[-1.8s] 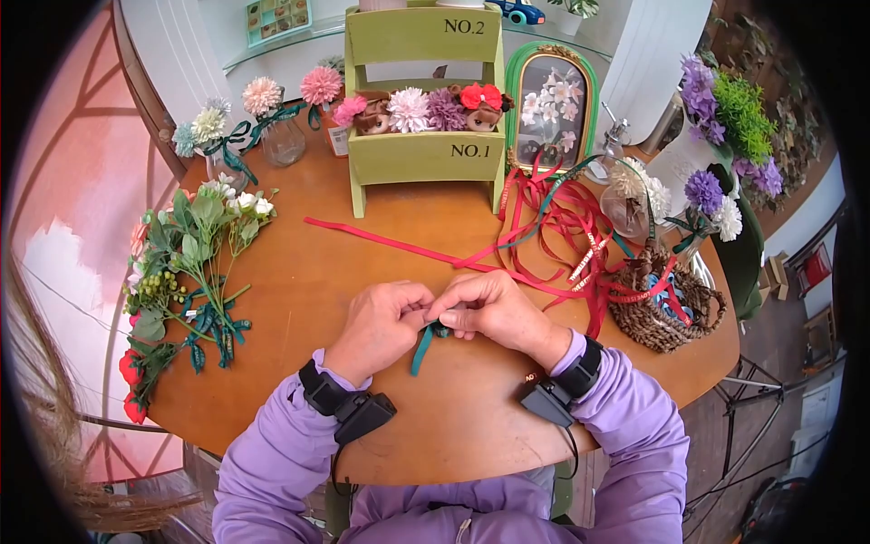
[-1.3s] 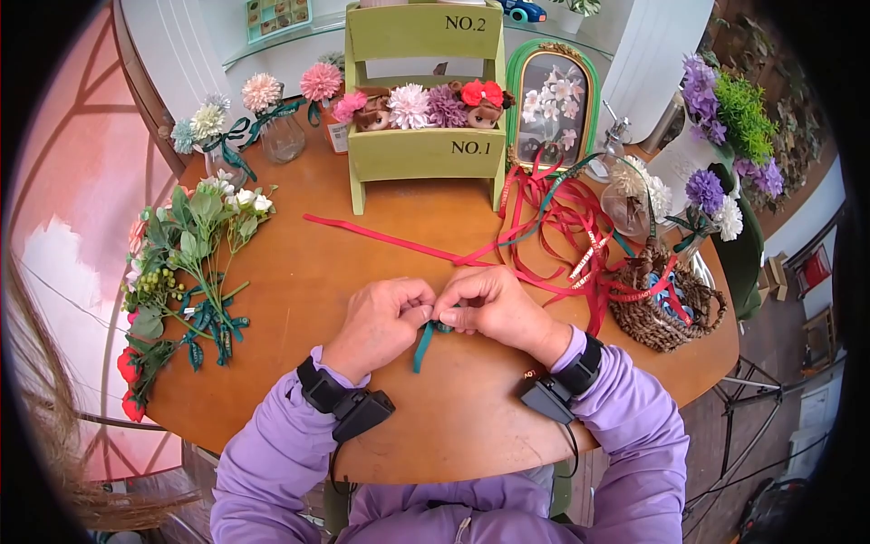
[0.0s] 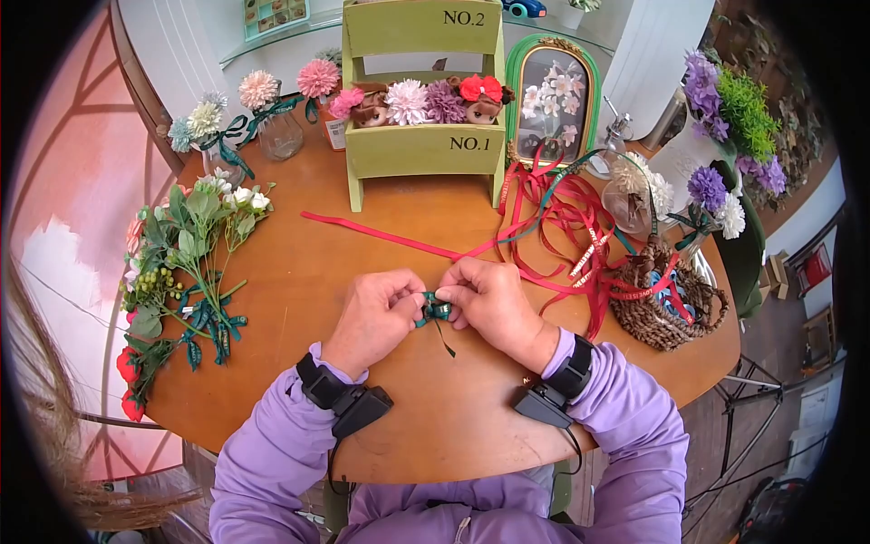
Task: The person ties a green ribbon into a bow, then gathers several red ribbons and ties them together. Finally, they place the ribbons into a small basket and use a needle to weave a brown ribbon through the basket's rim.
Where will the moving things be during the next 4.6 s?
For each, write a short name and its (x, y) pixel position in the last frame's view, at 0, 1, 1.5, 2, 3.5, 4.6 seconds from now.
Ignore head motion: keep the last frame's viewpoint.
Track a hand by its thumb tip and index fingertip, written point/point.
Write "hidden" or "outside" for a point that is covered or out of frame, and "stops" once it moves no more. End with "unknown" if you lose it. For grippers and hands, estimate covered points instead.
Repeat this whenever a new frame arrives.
green ribbon bow: (435, 310) (436, 307) (443, 294) (444, 286) (441, 302) (448, 275)
left hand: (419, 297)/(422, 302) (414, 300)/(421, 306) (388, 292)/(381, 299) (375, 284)/(363, 292) (409, 303)/(400, 312) (410, 302)/(436, 251)
right hand: (443, 291)/(444, 295) (460, 295)/(459, 302) (483, 283)/(493, 281) (494, 272)/(503, 272) (480, 280)/(482, 289) (502, 246)/(487, 257)

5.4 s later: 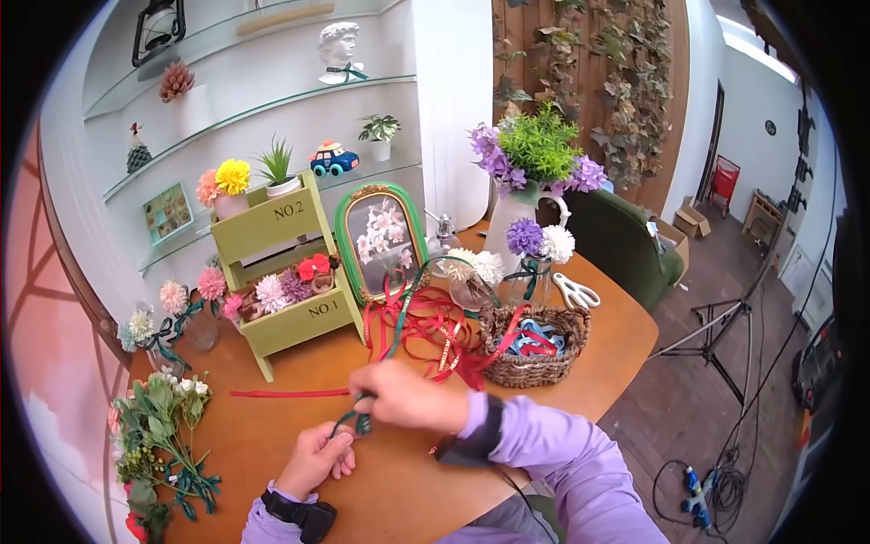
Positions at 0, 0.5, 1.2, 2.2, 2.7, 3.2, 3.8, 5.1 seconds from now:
bunch of red ribbons: (428, 330) (428, 330) (431, 343) (324, 385) (335, 392) (341, 448) (321, 416) (320, 437)
left hand: (346, 438)/(358, 442) (355, 441)/(360, 440) (354, 441)/(359, 440) (206, 401)/(210, 427) (205, 408)/(216, 423) (294, 445)/(321, 481) (246, 411)/(257, 418) (275, 422)/(295, 423)
right hand: (362, 406)/(362, 395) (566, 313)/(563, 310) (487, 369)/(479, 359) (396, 371)/(408, 377) (419, 353)/(424, 355) (329, 465)/(291, 407) (342, 410)/(355, 419) (321, 417)/(320, 404)

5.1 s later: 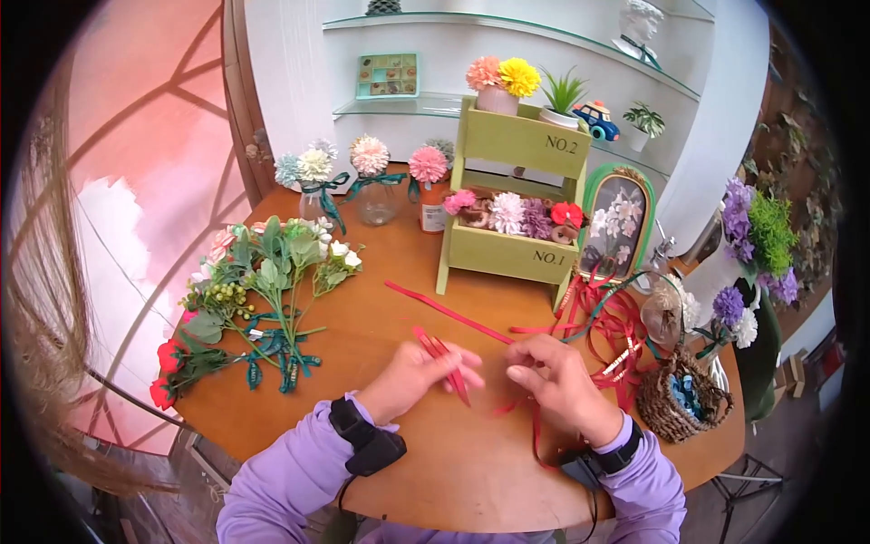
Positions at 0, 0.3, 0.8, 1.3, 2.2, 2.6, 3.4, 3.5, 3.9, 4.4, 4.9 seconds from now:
bunch of red ribbons: (451, 373) (477, 396) (442, 349) (423, 338) (432, 404) (435, 407) (425, 366) (428, 357) (427, 359) (450, 374) (422, 369)
single red ribbon: (473, 324) (473, 324) (473, 324) (473, 324) (479, 331) (480, 337) (449, 354) (452, 349) (452, 348) hidden hidden
left hand: (455, 350)/(470, 359) (491, 399)/(500, 412) (424, 317)/(448, 326) (325, 281)/(338, 289) (427, 331)/(436, 349) (439, 344)/(458, 353) (401, 315)/(422, 322) (402, 313)/(422, 324) (397, 311)/(419, 320) (441, 340)/(456, 355) (360, 287)/(363, 310)
right hand: (512, 370)/(516, 356) (479, 381)/(479, 374) (462, 390)/(458, 382) (601, 351)/(610, 366) (527, 343)/(532, 335) (517, 347)/(519, 344) (508, 380)/(499, 376) (513, 385)/(502, 377) (511, 388)/(505, 381) (468, 411)/(470, 344) (543, 397)/(554, 409)

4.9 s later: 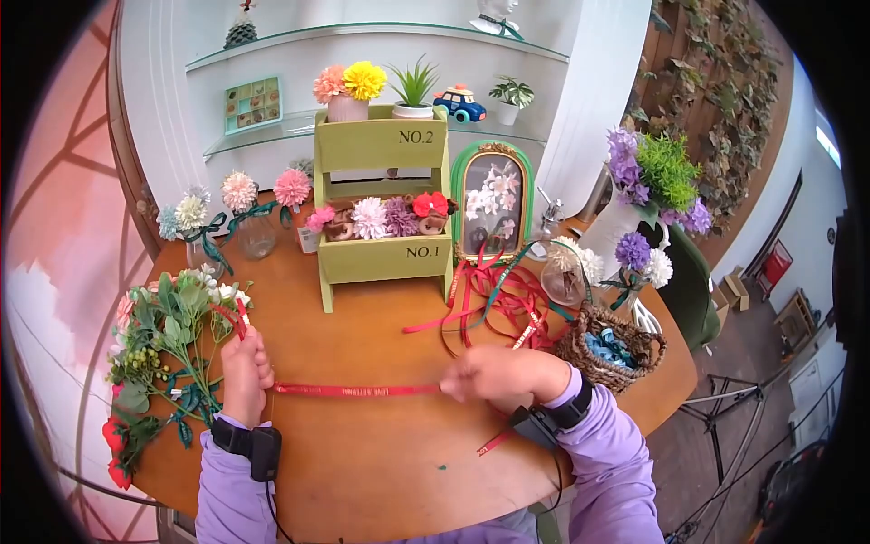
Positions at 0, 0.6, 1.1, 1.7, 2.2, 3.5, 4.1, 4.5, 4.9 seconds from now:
bunch of red ribbons: (319, 390) (308, 428) (328, 450) (323, 431) (310, 406) (318, 406) (336, 437) (328, 444) (321, 442)
left hand: (247, 325)/(255, 346) (272, 333)/(278, 355) (318, 359)/(332, 377) (301, 354)/(316, 361) (253, 329)/(274, 328) (263, 336)/(270, 338) (309, 351)/(333, 367) (331, 371)/(344, 382) (322, 374)/(332, 387)
right hand: (445, 391)/(464, 399) (528, 279)/(530, 283) (404, 284)/(399, 306) (335, 426)/(346, 427) (393, 400)/(402, 406) (488, 367)/(494, 358) (402, 344)/(387, 310) (353, 389)/(349, 346) (389, 343)/(393, 358)

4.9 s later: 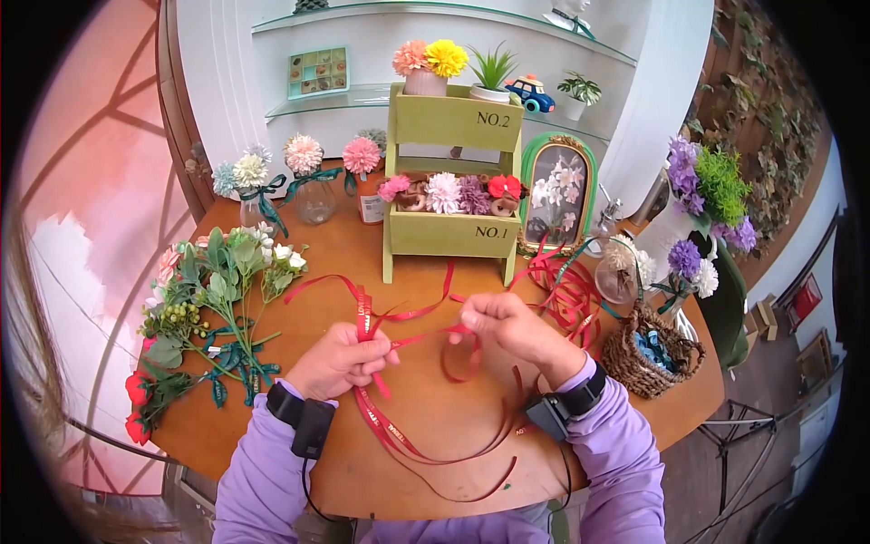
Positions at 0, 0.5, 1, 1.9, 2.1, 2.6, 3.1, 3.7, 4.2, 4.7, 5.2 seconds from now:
bunch of red ribbons: (374, 412) (373, 390) (379, 408) (361, 396) (362, 395) (394, 418) (347, 368) (359, 384) (364, 388) (403, 424) (364, 402)
left hand: (385, 342)/(393, 357) (333, 294)/(340, 317) (369, 315)/(390, 331) (343, 307)/(349, 318) (349, 306)/(362, 322) (397, 337)/(414, 347) (310, 295)/(312, 302) (328, 295)/(345, 308) (335, 299)/(352, 313) (409, 344)/(433, 360) (371, 329)/(377, 318)
right hand: (460, 317)/(461, 333) (501, 290)/(509, 313) (465, 314)/(449, 293) (566, 298)/(573, 296) (581, 252)/(585, 259) (421, 376)/(431, 369) (499, 296)/(497, 312) (576, 292)/(583, 285) (587, 247)/(585, 255) (429, 407)/(429, 395) (553, 389)/(568, 372)

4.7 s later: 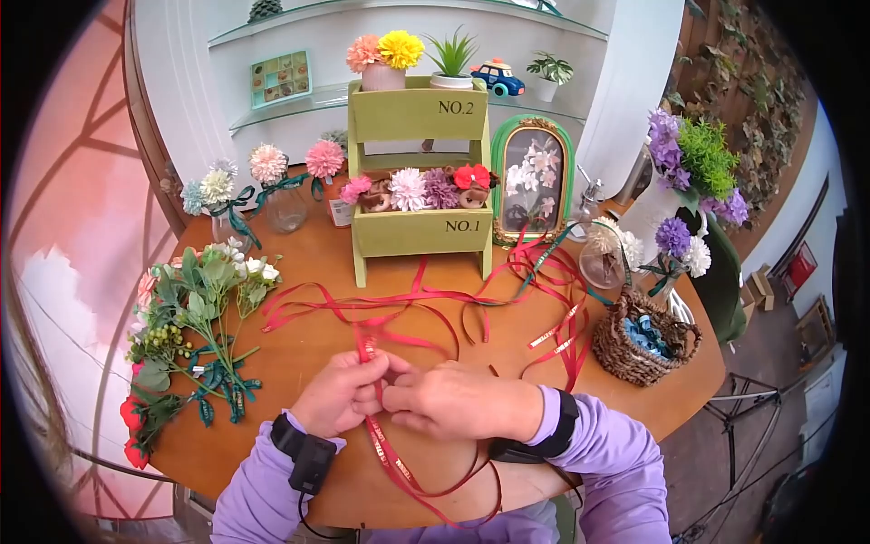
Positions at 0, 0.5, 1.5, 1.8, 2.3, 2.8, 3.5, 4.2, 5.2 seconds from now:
bunch of red ribbons: (379, 435) (342, 413) (334, 398) (333, 414) (326, 385) (304, 368) (295, 359) (323, 371) (338, 375)
left hand: (379, 352)/(407, 366) (341, 339)/(348, 326) (315, 325)/(310, 297) (312, 308)/(339, 331) (291, 310)/(307, 305) (255, 297)/(275, 289) (234, 300)/(251, 294) (274, 301)/(297, 304) (298, 314)/(313, 318)
right hand: (404, 416)/(403, 403) (538, 387)/(553, 368) (357, 352)/(359, 365) (388, 281)/(386, 287) (361, 366)/(366, 366) (369, 366)/(378, 367) (492, 343)/(503, 360) (531, 292)/(531, 293) (347, 344)/(352, 344)

